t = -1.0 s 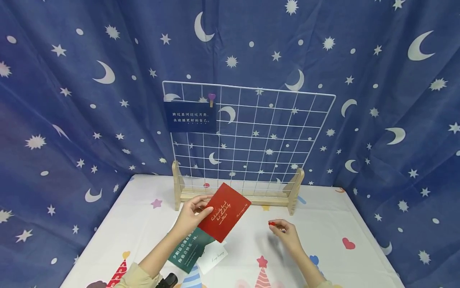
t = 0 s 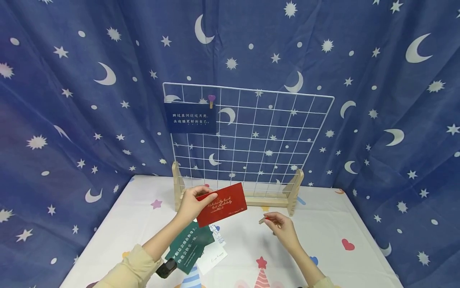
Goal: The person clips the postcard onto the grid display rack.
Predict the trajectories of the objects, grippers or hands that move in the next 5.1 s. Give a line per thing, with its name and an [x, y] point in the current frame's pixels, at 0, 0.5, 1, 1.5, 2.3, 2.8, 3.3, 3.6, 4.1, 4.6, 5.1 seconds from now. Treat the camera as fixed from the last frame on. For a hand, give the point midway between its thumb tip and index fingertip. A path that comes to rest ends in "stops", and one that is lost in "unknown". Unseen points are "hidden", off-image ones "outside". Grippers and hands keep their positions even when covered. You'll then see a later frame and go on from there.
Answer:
red postcard: [222, 205] [225, 202] [228, 185] [230, 166] [238, 151] [243, 138] [245, 129] [245, 129] [245, 121] [247, 122] [249, 121]
wooden clip with red heart: [264, 219] [265, 206] [265, 199] [267, 190] [271, 166] [273, 139] [274, 112] [271, 104] [268, 99] [269, 104] [269, 104]
left hand: [215, 195] [217, 190] [221, 175] [221, 156] [228, 139] [236, 125] [238, 117] [239, 116] [239, 107] stops
right hand: [264, 218] [265, 206] [267, 200] [267, 190] [273, 165] [276, 136] [276, 109] [273, 101] [271, 97] [271, 102] [269, 101]

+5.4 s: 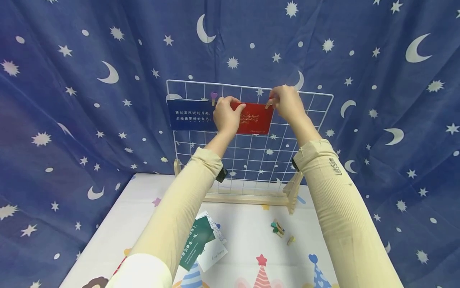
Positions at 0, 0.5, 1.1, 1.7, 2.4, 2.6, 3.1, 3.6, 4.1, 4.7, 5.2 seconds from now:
left hand: [242, 103] [238, 103] [213, 105] [212, 115] [215, 126] [215, 127] [210, 137] [197, 148] [189, 163] [184, 179] [183, 201]
right hand: [269, 100] [267, 101] [268, 99] [272, 99] [278, 108] [277, 111] [280, 128] [286, 146] [286, 159] [281, 182] [282, 199]

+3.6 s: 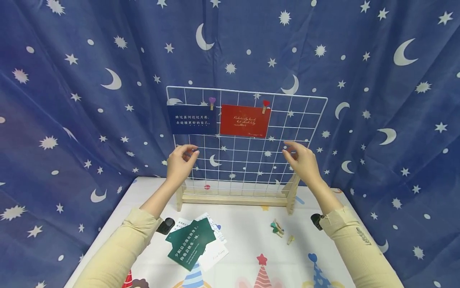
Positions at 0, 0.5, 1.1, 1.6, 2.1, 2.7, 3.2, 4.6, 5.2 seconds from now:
left hand: [197, 150] [190, 164] [185, 181] [185, 202] [176, 220] [176, 230] [179, 241] [182, 246] [180, 247]
right hand: [283, 147] [283, 159] [279, 181] [280, 198] [285, 214] [290, 220] [289, 223] [277, 234] [275, 232]

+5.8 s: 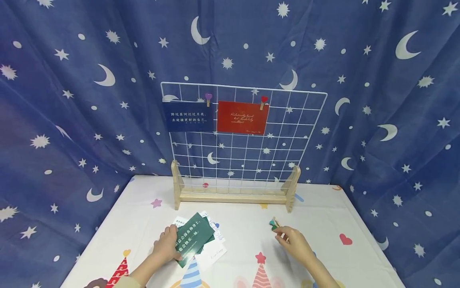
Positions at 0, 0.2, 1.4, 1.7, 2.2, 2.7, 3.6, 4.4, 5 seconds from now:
dark green postcard with white text: [193, 238] [194, 239] [201, 241] [203, 238] [210, 238] [215, 236] [216, 235] [215, 233] [214, 232]
left hand: [180, 245] [181, 244] [188, 238] [188, 233] [193, 232] [200, 237] [201, 241] [201, 237] [200, 236]

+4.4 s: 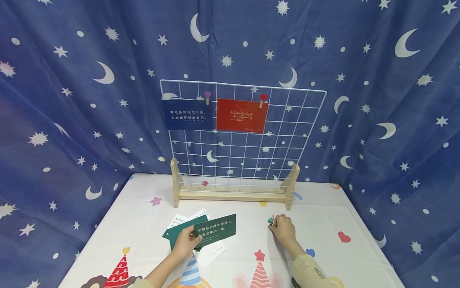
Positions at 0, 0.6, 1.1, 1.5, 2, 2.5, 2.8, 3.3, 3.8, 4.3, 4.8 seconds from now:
dark green postcard with white text: [214, 230] [214, 230] [212, 230] [213, 225] [216, 222] [218, 218] [219, 216] [225, 214] [232, 208] [241, 204] [248, 196]
wooden clip with green heart: [274, 222] [274, 222] [275, 222] [275, 219] [275, 218] [277, 217] [276, 219] [278, 219] [281, 217] [286, 218] [290, 221]
left hand: [201, 235] [199, 234] [197, 230] [200, 228] [203, 225] [205, 221] [206, 220] [212, 219] [217, 214] [224, 208] [232, 201]
right hand: [272, 228] [273, 225] [273, 223] [272, 220] [272, 219] [275, 218] [276, 220] [279, 220] [283, 217] [286, 217] [290, 219]

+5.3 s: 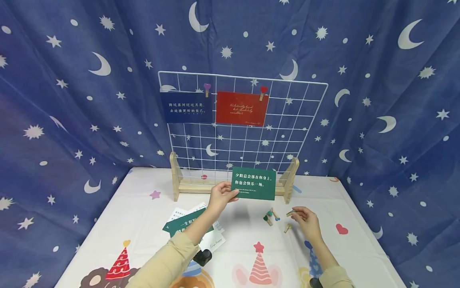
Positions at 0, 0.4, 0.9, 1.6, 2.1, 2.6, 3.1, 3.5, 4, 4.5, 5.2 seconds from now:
dark green postcard with white text: [253, 183] [258, 179] [266, 170] [278, 158] [286, 146] [290, 135] [296, 126] [296, 119] [297, 116] stops
wooden clip with green heart: [291, 214] [299, 212] [301, 208] [309, 185] [308, 178] [308, 169] [314, 145] [323, 124] [326, 97] stops
left hand: [236, 188] [241, 182] [248, 174] [259, 162] [267, 152] [267, 139] [272, 131] [274, 126] [275, 124] stops
right hand: [292, 212] [300, 210] [304, 207] [313, 185] [312, 177] [314, 169] [319, 145] [327, 120] [330, 92] [326, 86] [327, 90]

